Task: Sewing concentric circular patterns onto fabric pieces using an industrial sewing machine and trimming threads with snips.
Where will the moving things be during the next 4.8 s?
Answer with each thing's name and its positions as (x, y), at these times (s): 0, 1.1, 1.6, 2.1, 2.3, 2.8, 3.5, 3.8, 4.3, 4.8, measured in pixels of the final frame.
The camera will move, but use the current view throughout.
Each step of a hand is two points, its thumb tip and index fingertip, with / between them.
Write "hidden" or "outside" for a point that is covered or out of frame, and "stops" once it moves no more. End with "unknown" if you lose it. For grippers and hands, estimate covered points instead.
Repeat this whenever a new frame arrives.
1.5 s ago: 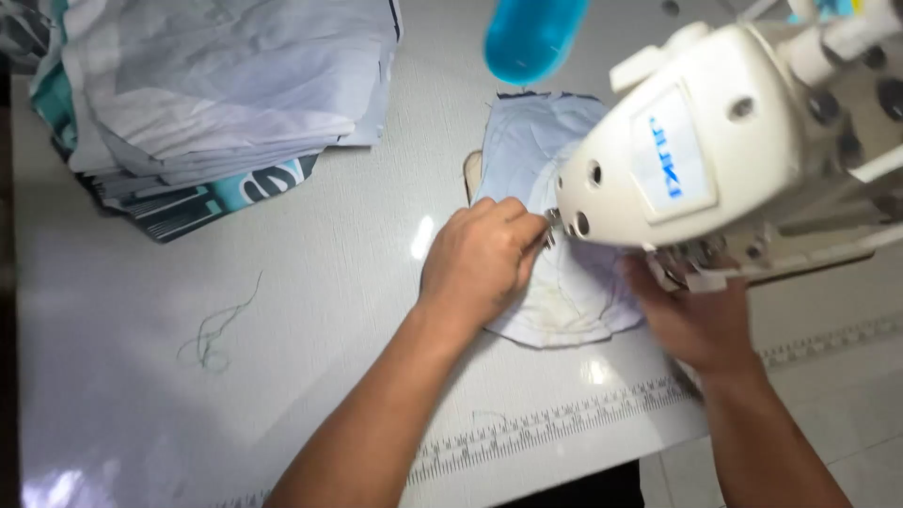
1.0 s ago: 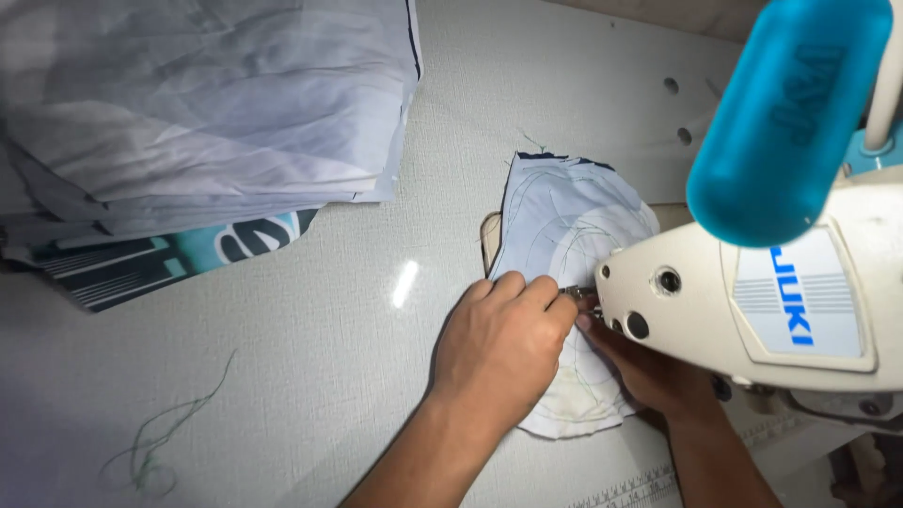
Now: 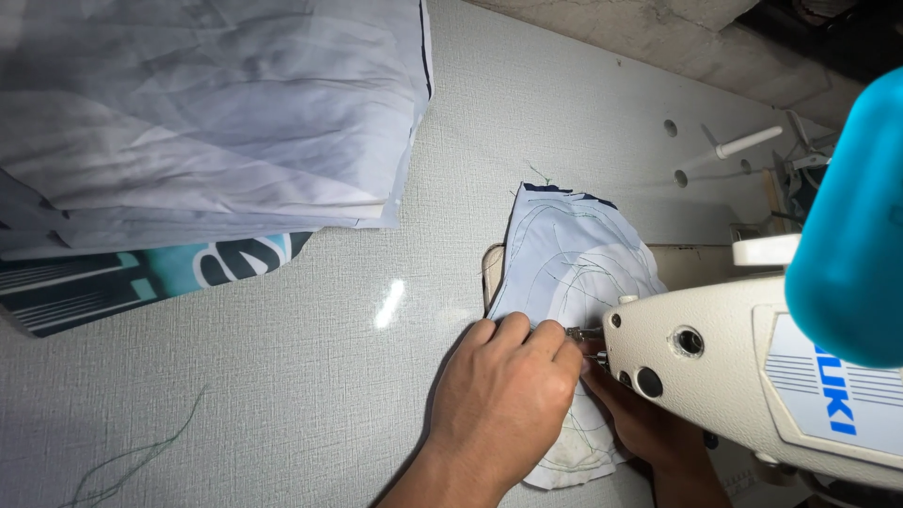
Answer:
right hand: (590, 364)/(584, 339) (585, 360)/(590, 334) (586, 361)/(590, 332) (590, 363)/(595, 329) (587, 366)/(611, 315) (586, 365)/(607, 317) (588, 365)/(590, 329) (581, 365)/(600, 322) (583, 364)/(599, 318) (588, 363)/(579, 344)

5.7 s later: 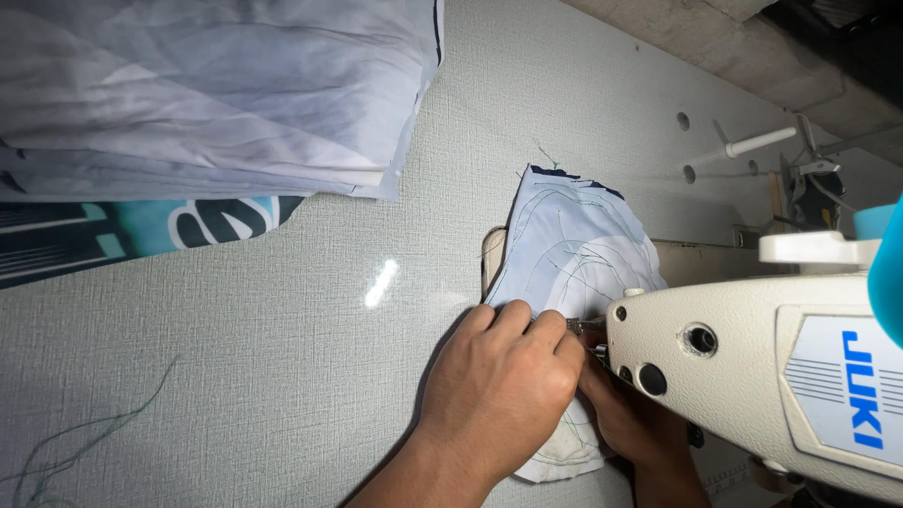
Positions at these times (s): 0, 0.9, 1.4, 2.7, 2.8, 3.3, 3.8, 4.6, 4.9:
pale blue stitched fabric piece: (578, 302) (578, 302) (578, 303) (563, 331) (563, 331) (563, 331) (563, 331) (550, 341) (557, 340)
left hand: (546, 348)/(549, 369) (549, 350)/(550, 372) (547, 350)/(550, 372) outside outside outside (567, 421)/(578, 416) (561, 412)/(572, 405) (579, 426)/(586, 414)
right hand: (585, 365)/(577, 332) (576, 353)/(584, 323) (578, 355)/(604, 311) outside outside (594, 373)/(592, 374) (630, 456)/(617, 451) (589, 407)/(570, 353) (587, 410)/(570, 361)

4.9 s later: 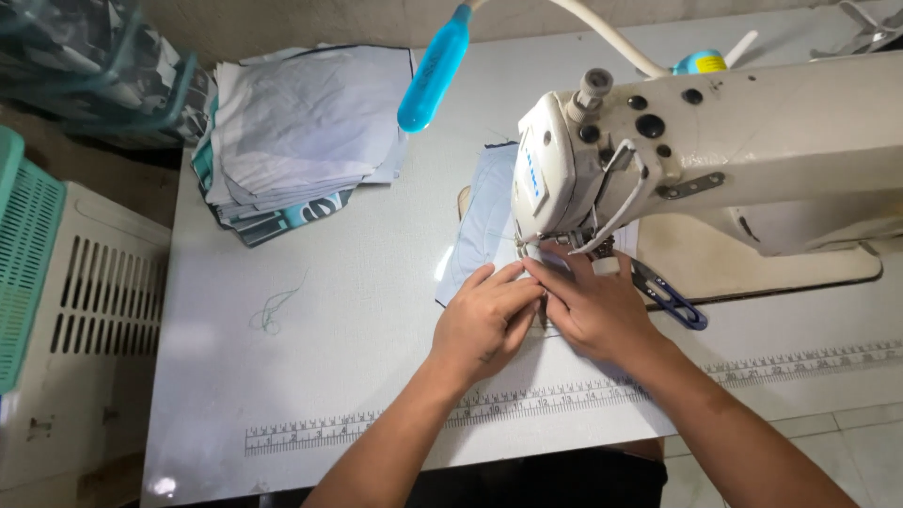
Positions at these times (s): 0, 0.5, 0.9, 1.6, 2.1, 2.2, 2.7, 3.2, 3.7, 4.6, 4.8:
pale blue stitched fabric piece: (508, 246) (509, 241) (508, 240) (510, 252) (519, 256) (517, 251) (534, 250) (530, 255) (547, 251) (574, 262) (580, 260)
left hand: (539, 304)/(545, 295) (543, 304)/(549, 294) (533, 305)/(543, 293) (485, 170)/(479, 173) (497, 223)/(502, 202) (493, 195)/(484, 167) (506, 251)/(504, 212) (537, 295)/(496, 243) (500, 237)/(477, 179) (517, 273)/(499, 196) (508, 258)/(496, 182)
right hand: (555, 298)/(525, 260) (557, 298)/(524, 259) (557, 292)/(531, 262) (552, 292)/(535, 268) (560, 285)/(550, 262) (562, 288)/(554, 266) (555, 300)/(547, 248) (537, 308)/(539, 247) (492, 305)/(523, 238) (535, 286)/(561, 252) (527, 280)/(552, 251)

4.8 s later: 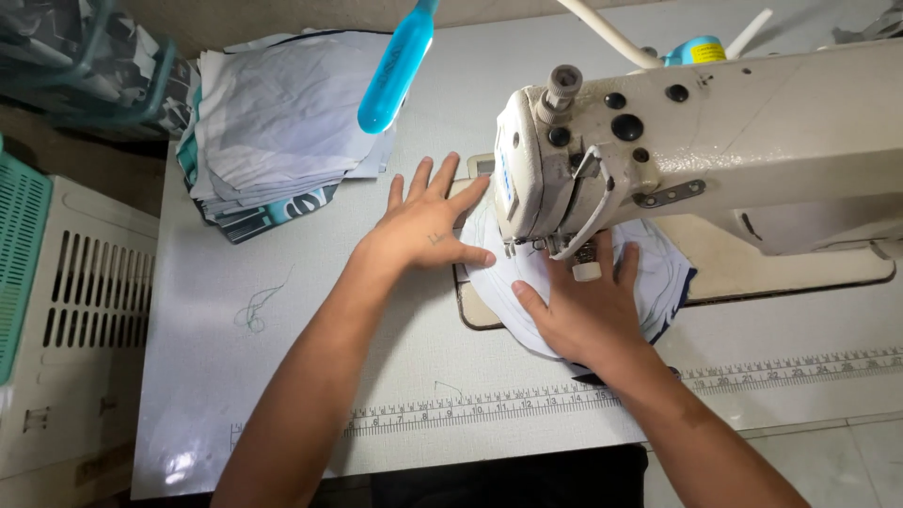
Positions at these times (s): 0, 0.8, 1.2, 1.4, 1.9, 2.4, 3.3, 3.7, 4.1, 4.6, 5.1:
pale blue stitched fabric piece: (567, 262) (558, 284) (539, 279) (545, 276) (524, 243) (547, 272) (537, 261) (516, 230) (554, 246) (541, 244) (564, 272)
left hand: (493, 260)/(483, 180) (492, 238)/(486, 186) (513, 299)/(489, 234) (505, 284)/(485, 217) (495, 243)/(478, 189) (497, 298)/(480, 244) (484, 250)/(481, 216) (507, 272)/(455, 223) (482, 243)/(473, 200) (499, 256)/(481, 231) (487, 189)/(482, 151)
right hand: (511, 284)/(540, 252) (471, 363)/(502, 293) (521, 307)/(526, 250) (511, 303)/(526, 246) (511, 265)/(537, 211) (528, 304)/(538, 244) (378, 485)/(393, 403) (535, 304)/(566, 255) (497, 391)/(511, 389) (524, 264)/(556, 236) (497, 330)/(531, 264)

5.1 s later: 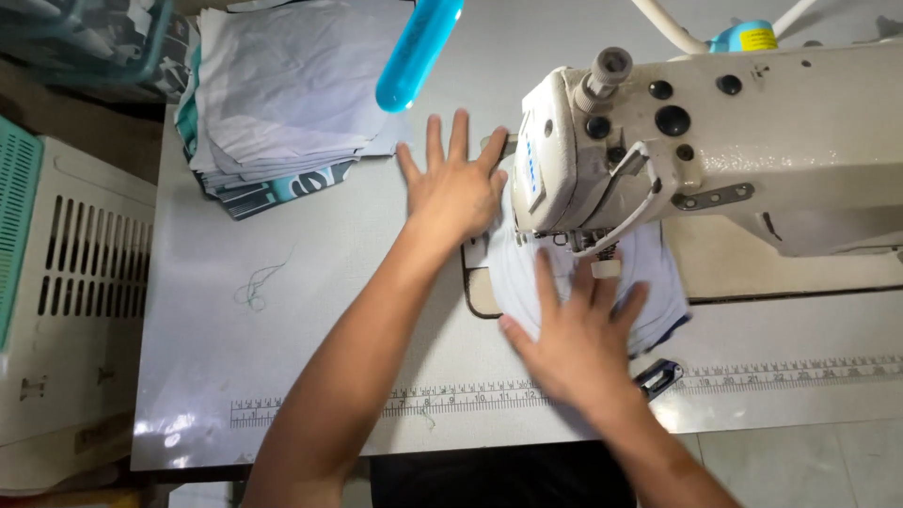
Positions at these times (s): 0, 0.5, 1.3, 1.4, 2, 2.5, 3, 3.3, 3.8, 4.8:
pale blue stitched fabric piece: (576, 262) (559, 263) (565, 246) (568, 247) (558, 261) (547, 253) (553, 243) (551, 240) (563, 243) (546, 241)
left hand: (502, 172)/(498, 131) (498, 121)/(491, 85) (506, 224)/(497, 155) (500, 204)/(489, 120) (524, 275)/(504, 221) (508, 249)/(505, 163) (508, 245)/(517, 194) (502, 236)/(498, 190) (476, 199)/(484, 132) (510, 261)/(475, 196)
right hand: (504, 317)/(542, 252) (459, 364)/(489, 292) (502, 298)/(537, 238) (500, 320)/(530, 255) (554, 298)/(571, 281) (495, 337)/(516, 273) (477, 328)/(505, 263) (473, 324)/(501, 258) (443, 366)/(472, 295) (529, 277)/(555, 222)

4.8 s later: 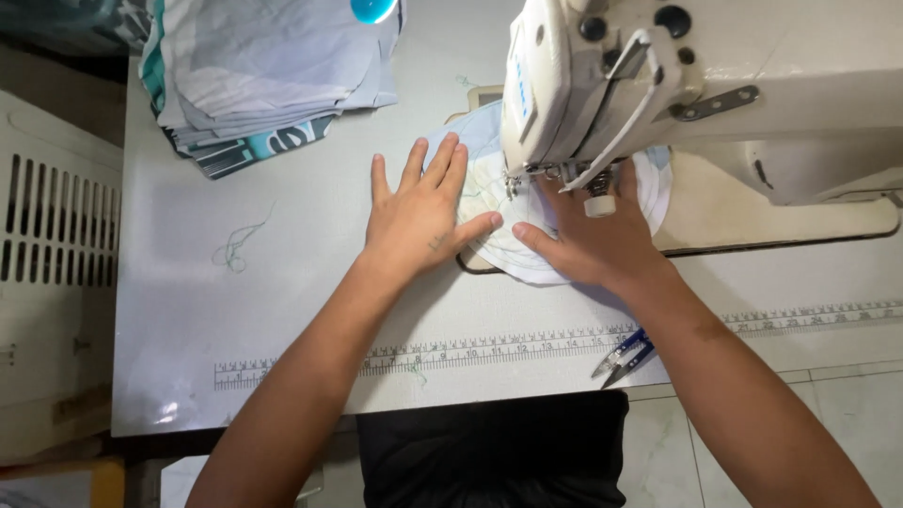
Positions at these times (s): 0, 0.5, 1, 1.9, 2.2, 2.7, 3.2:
pale blue stitched fabric piece: (533, 195) (546, 184) (572, 207) (543, 195) (505, 168) (486, 148) (426, 131)
left hand: (497, 216)/(459, 150) (494, 170)/(463, 91) unknown
right hand: (515, 232)/(543, 177) (504, 216)/(533, 177) (472, 308)/(516, 228) (444, 338)/(486, 254) (515, 290)/(535, 229) (543, 204)/(549, 170) (545, 173)/(583, 129)

